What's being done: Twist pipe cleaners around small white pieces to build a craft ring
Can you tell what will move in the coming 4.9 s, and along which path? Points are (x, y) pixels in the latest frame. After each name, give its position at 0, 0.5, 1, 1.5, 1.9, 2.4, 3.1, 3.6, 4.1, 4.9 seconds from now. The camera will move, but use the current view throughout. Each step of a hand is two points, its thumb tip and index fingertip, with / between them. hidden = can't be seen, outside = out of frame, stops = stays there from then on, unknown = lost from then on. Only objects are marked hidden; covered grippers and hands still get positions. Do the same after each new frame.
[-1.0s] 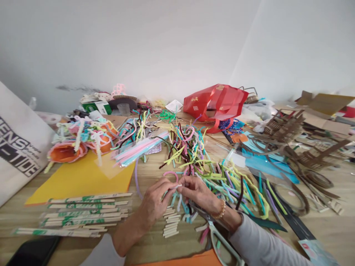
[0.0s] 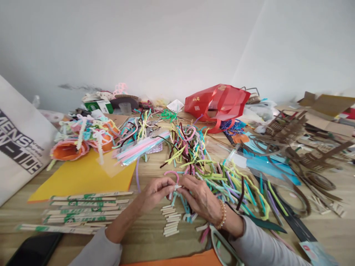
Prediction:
small white pipe cleaner craft piece: (176, 188) (175, 191) (176, 191) (178, 181) (179, 185) (173, 188) (177, 187) (176, 190) (177, 191) (175, 187)
left hand: (176, 188)/(176, 195) (175, 189)/(174, 197) (177, 193)/(173, 200) (176, 187)/(178, 189) (178, 193)/(181, 194) (171, 186)/(176, 185) (175, 190)/(176, 193) (177, 189)/(176, 196) (178, 196)/(175, 202) (175, 187)/(177, 189)
right hand: (179, 190)/(175, 193) (178, 198)/(178, 197) (181, 190)/(180, 196) (180, 186)/(181, 178) (180, 186)/(179, 189) (182, 190)/(173, 189) (177, 191)/(178, 191) (179, 192)/(179, 196) (179, 191)/(178, 195) (181, 190)/(178, 192)

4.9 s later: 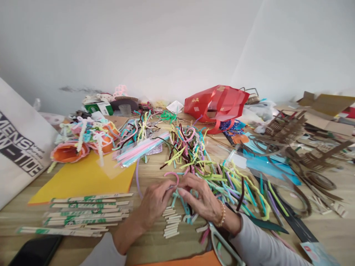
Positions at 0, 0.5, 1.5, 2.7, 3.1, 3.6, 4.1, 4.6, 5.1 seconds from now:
small white pipe cleaner craft piece: (175, 188) (177, 188) (173, 190) (173, 183) (171, 185) (171, 187) (171, 183) (167, 184) (168, 185)
left hand: (175, 189)/(177, 190) (176, 190)/(178, 190) (175, 182)/(177, 192) (176, 191)/(178, 180) (173, 187)/(173, 183) (172, 188)/(173, 188) (170, 182)/(173, 183) (167, 178)/(170, 179) (168, 179)/(171, 183)
right hand: (181, 191)/(178, 193) (180, 190)/(180, 190) (179, 190)/(177, 190) (178, 188)/(181, 195) (179, 185)/(179, 189) (190, 169)/(189, 173) (203, 179)/(202, 180) (201, 185)/(200, 187) (203, 173)/(202, 175)

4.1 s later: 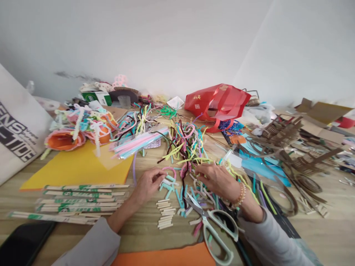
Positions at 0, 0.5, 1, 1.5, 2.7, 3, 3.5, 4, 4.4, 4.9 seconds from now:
short white pipe cleaner: hidden hidden (197, 175) (190, 181) (184, 190) (177, 182) (175, 179) (175, 180) hidden hidden
left hand: (167, 176)/(169, 178) (164, 172)/(167, 173) (165, 173)/(168, 177) (165, 174)/(167, 177) (161, 199)/(163, 203) (170, 190)/(170, 190) (177, 184)/(177, 181) (176, 185)/(176, 185) stops
right hand: (199, 175)/(198, 177) (197, 181)/(196, 183) (200, 169)/(199, 171) (195, 179)/(193, 180) (191, 187)/(191, 193) (184, 182)/(184, 188) (177, 181)/(177, 188) (177, 180)/(178, 190) (176, 182)/(177, 193) (176, 183)/(177, 191)

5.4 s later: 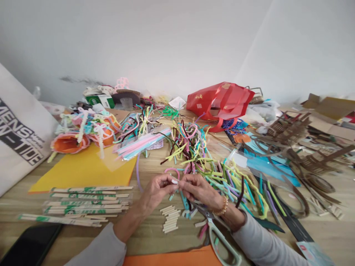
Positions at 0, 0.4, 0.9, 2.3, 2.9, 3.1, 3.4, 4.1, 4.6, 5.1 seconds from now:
short white pipe cleaner: hidden hidden (186, 203) (180, 189) (179, 184) hidden hidden hidden (184, 187) (181, 178)
left hand: (180, 188)/(177, 189) (180, 189)/(178, 191) (184, 196)/(181, 198) (180, 192)/(178, 195) (180, 185)/(176, 189) (178, 183)/(177, 187) (177, 184)/(178, 185) (177, 182)/(178, 182) (174, 183)/(178, 184) (175, 186)/(179, 187)
right hand: (179, 183)/(182, 192) (179, 186)/(176, 181) (179, 190)/(179, 193) (183, 188)/(183, 193) (180, 184)/(186, 197) (179, 183)/(184, 197) (179, 183)/(184, 195) (182, 177)/(181, 192) (180, 181)/(177, 186) (181, 188)/(179, 184)

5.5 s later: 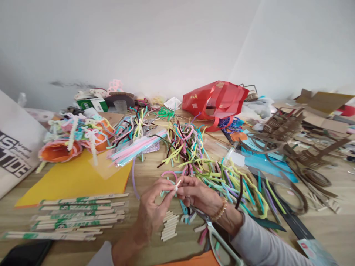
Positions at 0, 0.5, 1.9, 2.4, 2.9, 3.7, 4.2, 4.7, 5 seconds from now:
small white pipe cleaner craft piece: (175, 188) (175, 188) (172, 194) (173, 193) (173, 195) (172, 191) (173, 193) (172, 185) (177, 190)
short white pipe cleaner: (178, 184) (179, 185) (178, 191) (179, 192) (179, 190) (180, 186) (181, 185) (181, 184) (185, 193)
left hand: (174, 192)/(176, 193) (175, 190)/(175, 193) (174, 185)/(169, 198) (174, 185)/(171, 200) (175, 186)/(173, 203) (173, 187)/(171, 200) (175, 189)/(172, 202) (171, 189)/(174, 192) (173, 195)/(179, 193)
right hand: (178, 193)/(177, 190) (177, 190)/(177, 190) (174, 194)/(175, 198) (175, 193)/(176, 198) (179, 194)/(175, 195) (177, 193)/(177, 193) (177, 191)/(177, 195) (185, 175)/(180, 184) (180, 186)/(180, 191)

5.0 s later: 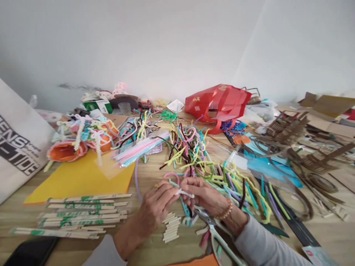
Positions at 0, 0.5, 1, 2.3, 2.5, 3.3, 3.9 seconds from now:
short white pipe cleaner: (187, 194) (183, 191) (181, 191) hidden hidden (178, 188) (178, 190)
left hand: (176, 197)/(181, 195) (177, 199)/(179, 204) (177, 189)/(172, 204) (176, 195)/(180, 194) (175, 195)/(180, 192) (176, 190)/(178, 187) (176, 188)/(178, 191)
right hand: (183, 187)/(183, 193) (182, 197)/(183, 195) (180, 194)/(176, 196) (179, 188)/(180, 191) (180, 189)/(182, 189) (177, 192)/(179, 191) (179, 191)/(178, 191)

